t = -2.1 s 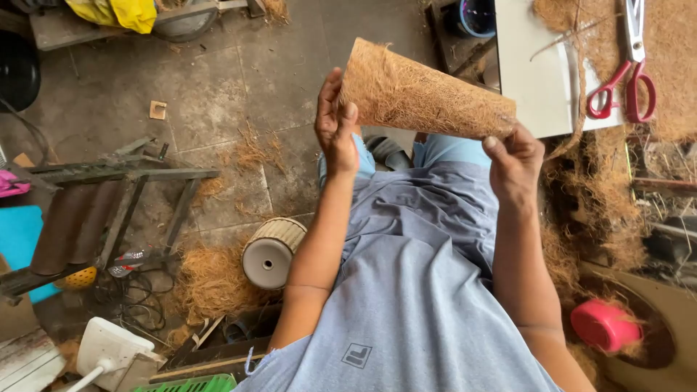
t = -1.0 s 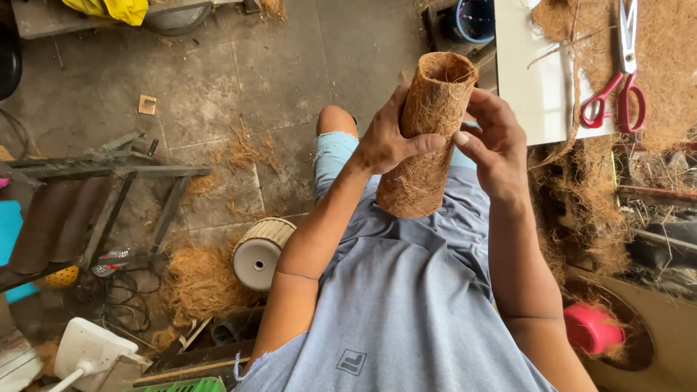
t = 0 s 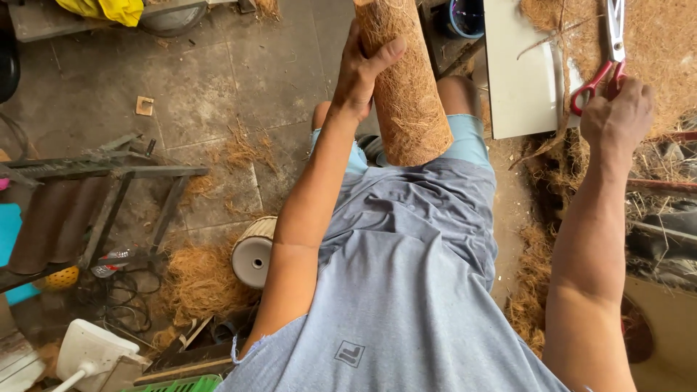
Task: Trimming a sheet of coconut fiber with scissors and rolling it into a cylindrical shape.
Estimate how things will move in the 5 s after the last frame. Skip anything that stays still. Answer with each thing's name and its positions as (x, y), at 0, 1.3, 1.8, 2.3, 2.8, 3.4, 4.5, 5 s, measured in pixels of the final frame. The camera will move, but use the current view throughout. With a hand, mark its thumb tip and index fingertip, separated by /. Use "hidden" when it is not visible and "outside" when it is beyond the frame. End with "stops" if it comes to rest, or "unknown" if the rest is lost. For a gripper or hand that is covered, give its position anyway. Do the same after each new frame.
brown coconut fiber cone: (404, 78) (434, 50) (412, 59) (421, 69) (446, 94) (457, 109) (431, 137) (436, 136)
red-handled scissors: (615, 57) (566, 90) (522, 99) (524, 108) (555, 119) (561, 132) (514, 157) (525, 159)
left hand: (400, 45)/(387, 20) (462, 80)/outside (446, 95)/(447, 9) (441, 111)/(453, 28) (450, 133)/(485, 54) (465, 153)/(503, 77) (459, 172)/(451, 91) (451, 162)/(466, 98)
right hand: (607, 93)/(610, 92) (536, 140)/(555, 102) (487, 148)/(509, 112) (482, 166)/(511, 124) (502, 177)/(527, 132) (503, 187)/(532, 142) (485, 202)/(514, 177) (490, 205)/(514, 169)

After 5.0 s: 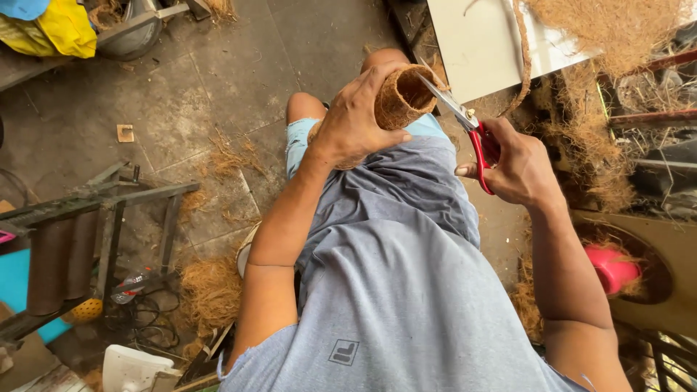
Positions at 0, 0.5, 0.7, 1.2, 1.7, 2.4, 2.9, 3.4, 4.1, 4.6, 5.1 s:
brown coconut fiber cone: (383, 113) (385, 112) (389, 110) (376, 111) (380, 120) (385, 133) (406, 127) (404, 122) (416, 90) (396, 91) (393, 96)
red-handled scissors: (468, 122) (477, 125) (478, 121) (487, 115) (487, 122) (488, 133) (488, 139) (482, 134) (494, 120) (503, 118) (504, 115)
left hand: (407, 138)/(404, 67) (405, 141)/(410, 65) (413, 134)/(417, 55) (433, 123)/(435, 37) (419, 135)/(437, 67) (416, 156)/(454, 80) (433, 132)/(427, 53) (432, 141)/(418, 79) (441, 120)/(440, 44) (448, 109)/(447, 38) (456, 117)/(447, 42)
right hand: (456, 175)/(479, 131) (466, 181)/(490, 135) (466, 175)/(489, 132) (469, 168)/(488, 134) (470, 170)/(491, 134) (471, 181)/(494, 146) (477, 184)/(502, 152) (473, 183)/(495, 143) (479, 170)/(505, 127) (482, 166)/(510, 129) (484, 163)/(510, 129)

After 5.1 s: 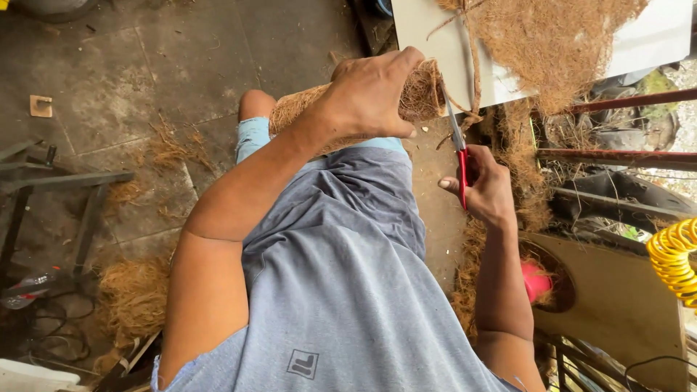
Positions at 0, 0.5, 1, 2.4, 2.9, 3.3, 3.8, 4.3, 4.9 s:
brown coconut fiber cone: (359, 111) (362, 121) (374, 138) (371, 146) (374, 150) (375, 154) (374, 122) (360, 103) (359, 107)
red-handled scissors: (458, 142) (457, 142) (457, 146) (451, 150) (452, 152) (451, 148) (453, 139) (448, 138) (440, 136)
left hand: (417, 139)/(414, 67) (417, 154)/(416, 80) (410, 157)/(428, 99) (382, 153)/(419, 106) (379, 151)/(419, 125) (378, 151)/(424, 124) (411, 132)/(400, 53) (402, 134)/(390, 51) (408, 138)/(403, 67)
right hand: (438, 184)/(462, 155) (436, 186)/(462, 152) (437, 188)/(460, 157) (442, 207)/(463, 160) (447, 199)/(467, 162) (442, 203)/(462, 161) (437, 188)/(461, 141) (432, 185)/(456, 142) (418, 184)/(445, 148)

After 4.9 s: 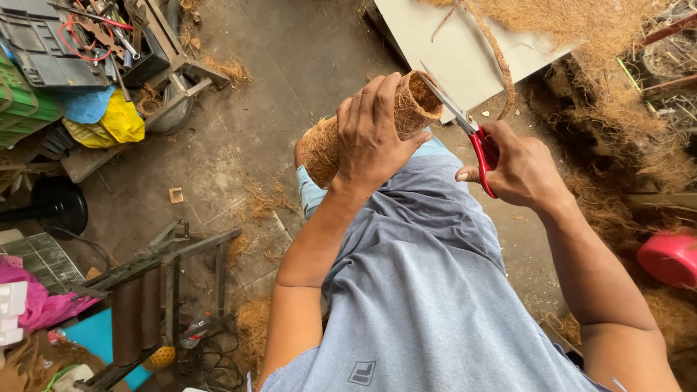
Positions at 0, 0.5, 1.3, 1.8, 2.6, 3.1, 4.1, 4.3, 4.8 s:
brown coconut fiber cone: (372, 126) (380, 128) (389, 123) (395, 154) (361, 132) (363, 137) (384, 145) (386, 151) (386, 155)
red-handled scissors: (468, 124) (472, 126) (479, 118) (455, 114) (459, 129) (463, 137) (482, 138) (477, 140) (480, 144)
left hand: (433, 137)/(396, 78) (434, 137)/(403, 77) (434, 146)/(399, 77) (422, 136)/(395, 73) (425, 143)/(394, 81) (413, 146)/(396, 89) (415, 165)/(404, 95) (414, 174)/(415, 104) (409, 179)/(415, 109)
right hand: (457, 178)/(481, 133) (462, 171)/(486, 137) (469, 170)/(488, 125) (435, 170)/(443, 126) (446, 182)/(469, 142) (452, 192)/(476, 149) (475, 196)/(495, 142) (475, 197)/(494, 146) (478, 200)/(499, 150)

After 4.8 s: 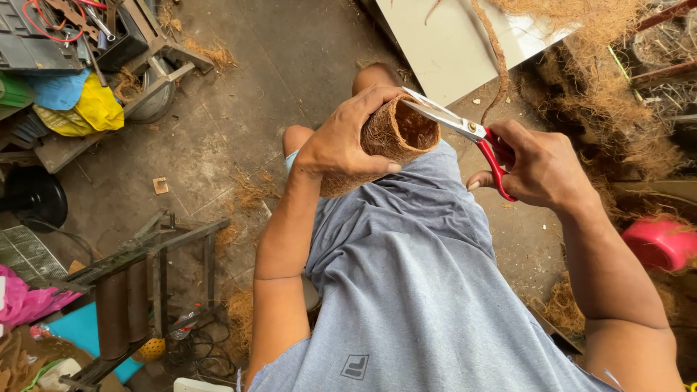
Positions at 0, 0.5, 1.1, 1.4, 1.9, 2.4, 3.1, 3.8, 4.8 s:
brown coconut fiber cone: (377, 142) (380, 156) (381, 168) (389, 154) (393, 160) (369, 146) (288, 104) (294, 126) (397, 117)
red-handled scissors: (473, 131) (472, 136) (473, 141) (474, 137) (474, 142) (498, 74) (429, 13) stops
left hand: (400, 167)/(407, 93) (393, 173)/(420, 109) (382, 170)/(423, 123) (415, 191)/(398, 104) (413, 190)/(413, 122) (375, 154)/(381, 84) (241, 84)/(256, 40) (211, 118)/(268, 68) (345, 206)/(325, 145)
right hand: (470, 188)/(491, 137) (475, 195)/(489, 143) (479, 190)/(493, 146) (478, 187)/(497, 141) (478, 195)/(498, 149) (487, 130)/(514, 81) (444, 56)/(450, 17) (367, 118)/(376, 124) (454, 64)/(454, 48)

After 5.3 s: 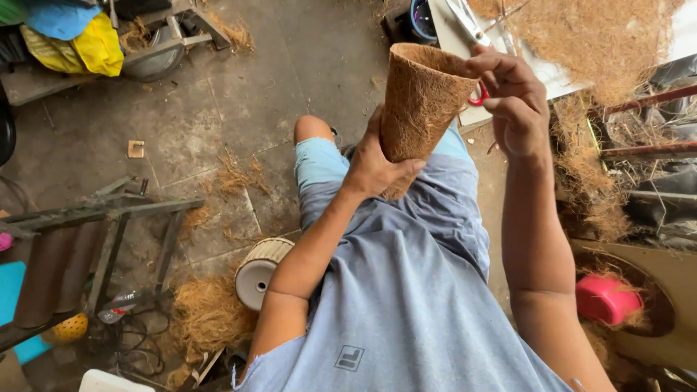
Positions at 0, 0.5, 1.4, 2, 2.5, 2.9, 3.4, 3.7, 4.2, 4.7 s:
brown coconut fiber cone: (419, 118) (419, 123) (406, 139) (411, 131) (400, 123) (398, 127) (417, 144) (416, 140) (414, 128) (414, 141)
left hand: (421, 163)/(378, 102) (416, 186)/(379, 110) (410, 144)/(370, 90) (418, 136)/(391, 86) (412, 117)/(387, 85) (411, 129)/(385, 93) (412, 128)/(399, 114) (405, 119)/(397, 120) (409, 113)/(400, 91) (404, 108)/(395, 96)
right hand: (489, 103)/(480, 66) (447, 151)/(445, 116) (386, 161)/(432, 96) (388, 158)/(438, 91) (434, 128)/(446, 78) (423, 146)/(440, 71) (424, 125)/(443, 93) (422, 123)/(438, 89) (442, 99)/(444, 84) (442, 102)/(445, 98)

